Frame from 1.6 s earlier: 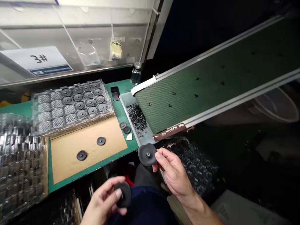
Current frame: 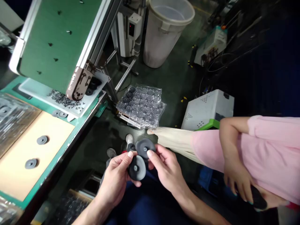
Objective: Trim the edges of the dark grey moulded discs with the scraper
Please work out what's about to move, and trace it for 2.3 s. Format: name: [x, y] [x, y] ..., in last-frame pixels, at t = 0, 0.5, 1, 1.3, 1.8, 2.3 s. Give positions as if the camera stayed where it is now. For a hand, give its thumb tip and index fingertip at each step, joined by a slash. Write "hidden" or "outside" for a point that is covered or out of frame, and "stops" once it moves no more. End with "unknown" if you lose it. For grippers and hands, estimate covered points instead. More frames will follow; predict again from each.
dark grey moulded disc: [145, 149] [157, 175] [118, 163] [91, 206] outside outside
dark grey moulded disc: [136, 168] [133, 218] [121, 217] outside outside outside
left hand: [135, 152]/[141, 155] [125, 205]/[133, 194] [114, 216]/[117, 201] outside outside outside
right hand: [148, 150]/[148, 158] [160, 180]/[160, 185] [118, 167]/[126, 169] [84, 222]/[96, 209] outside outside

